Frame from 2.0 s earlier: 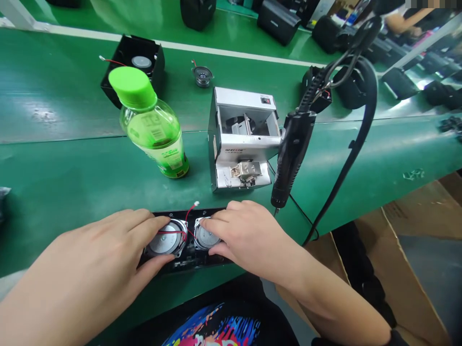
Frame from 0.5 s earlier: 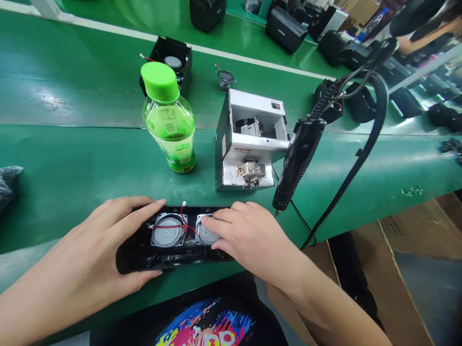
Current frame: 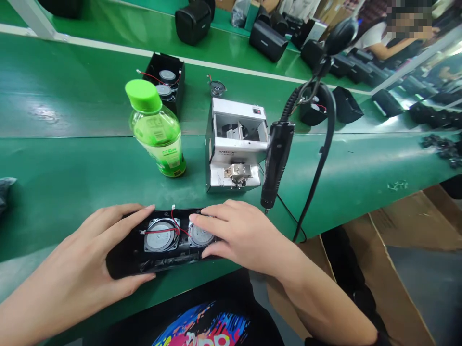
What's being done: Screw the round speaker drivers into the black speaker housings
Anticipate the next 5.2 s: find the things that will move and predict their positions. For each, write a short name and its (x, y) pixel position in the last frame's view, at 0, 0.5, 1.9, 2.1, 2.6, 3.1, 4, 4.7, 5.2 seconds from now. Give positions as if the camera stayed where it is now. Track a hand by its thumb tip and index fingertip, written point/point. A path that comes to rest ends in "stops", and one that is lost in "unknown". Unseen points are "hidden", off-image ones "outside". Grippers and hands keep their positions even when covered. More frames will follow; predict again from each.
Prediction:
black speaker housing with two drivers: (170, 240) hidden (174, 240) (180, 238) (174, 244) (169, 247) (171, 245) (178, 239) (177, 242)
black electric screwdriver: (277, 161) (288, 163) hidden (377, 119) (376, 200) (320, 197) (291, 221) (281, 209) (355, 136)
right hand: (202, 241)/(202, 218) (282, 163)/(275, 157) unknown

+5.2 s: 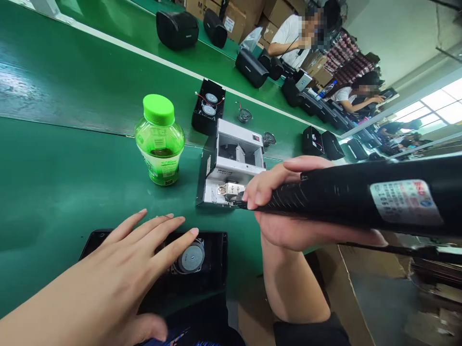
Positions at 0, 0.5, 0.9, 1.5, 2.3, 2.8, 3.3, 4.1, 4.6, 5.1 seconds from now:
black speaker housing with two drivers: (155, 259) (162, 258) (157, 256) (159, 257) (158, 261) (158, 261) (159, 261) (153, 270) stops
black electric screwdriver: (354, 195) (345, 288) (303, 293) (277, 310) (350, 286) (333, 151) (332, 149) (360, 286) (342, 287) (322, 288)
left hand: (167, 298)/(195, 234) (170, 277)/(197, 247) (182, 258)/(197, 244) (182, 258)/(194, 245) (178, 271)/(195, 239) unknown

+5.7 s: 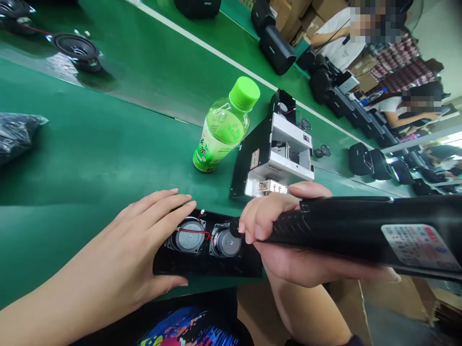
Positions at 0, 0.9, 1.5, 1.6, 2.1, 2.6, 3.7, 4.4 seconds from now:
black speaker housing with two drivers: (202, 244) (203, 241) (218, 239) (218, 238) (220, 240) (221, 240) (218, 242) (214, 239)
black electric screwdriver: (346, 231) (314, 227) outside outside hidden (355, 318) hidden (449, 189)
left hand: (174, 264)/(196, 208) (181, 258)/(198, 208) (190, 249)/(210, 212) (191, 249)/(210, 211) (194, 253)/(214, 211) (196, 256)/(216, 210) (197, 254)/(209, 224) (189, 234)/(207, 224)

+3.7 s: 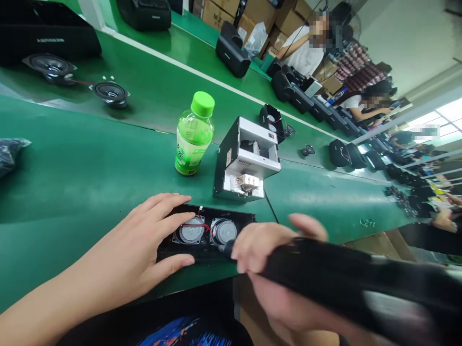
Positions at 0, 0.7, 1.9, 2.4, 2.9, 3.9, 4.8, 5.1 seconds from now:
black speaker housing with two drivers: (202, 234) (199, 236) (200, 237) (200, 235) (198, 233) (214, 233) stops
black electric screwdriver: (339, 279) (348, 158) (289, 181) (276, 183) (265, 188) (380, 167) (384, 246) (354, 252)
left hand: (185, 249)/(194, 221) (177, 233)/(194, 223) (181, 240)/(193, 228) (182, 241)/(196, 228) (183, 239)/(193, 224) (208, 226)/(213, 204) (238, 248)/(219, 253) (206, 237)/(216, 205)
right hand: (359, 285)/(299, 214) (428, 148)/(319, 139) (314, 180)/(255, 171) (296, 207)/(232, 181) (280, 216)/(227, 180) unknown

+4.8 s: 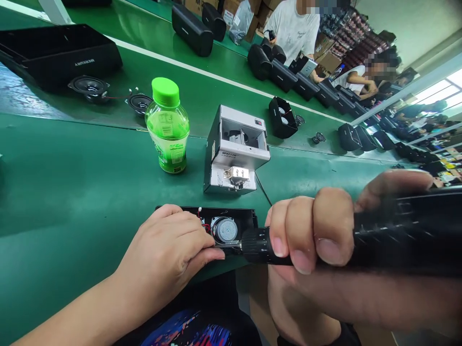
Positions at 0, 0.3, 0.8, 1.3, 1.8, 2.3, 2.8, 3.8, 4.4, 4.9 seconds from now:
black electric screwdriver: (368, 235) (331, 246) (278, 253) (254, 284) (234, 315) (254, 303) (332, 266) hidden (229, 155) (232, 155)
left hand: (224, 244)/(207, 251) (196, 235)/(202, 202) (184, 239)/(192, 225) (186, 239)/(193, 226) (186, 240)/(192, 226) (184, 242)/(196, 223) (181, 239)/(195, 227) (193, 265)/(180, 197) (196, 268)/(183, 197) (197, 268)/(182, 198)

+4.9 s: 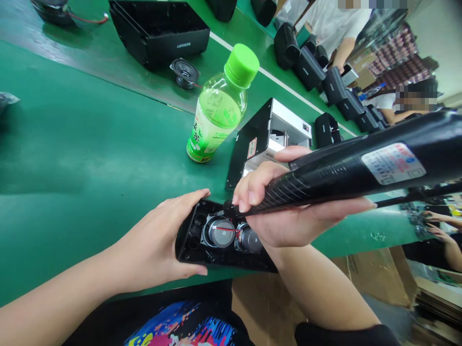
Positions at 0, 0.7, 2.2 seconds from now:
black electric screwdriver: (343, 171) (340, 184) hidden

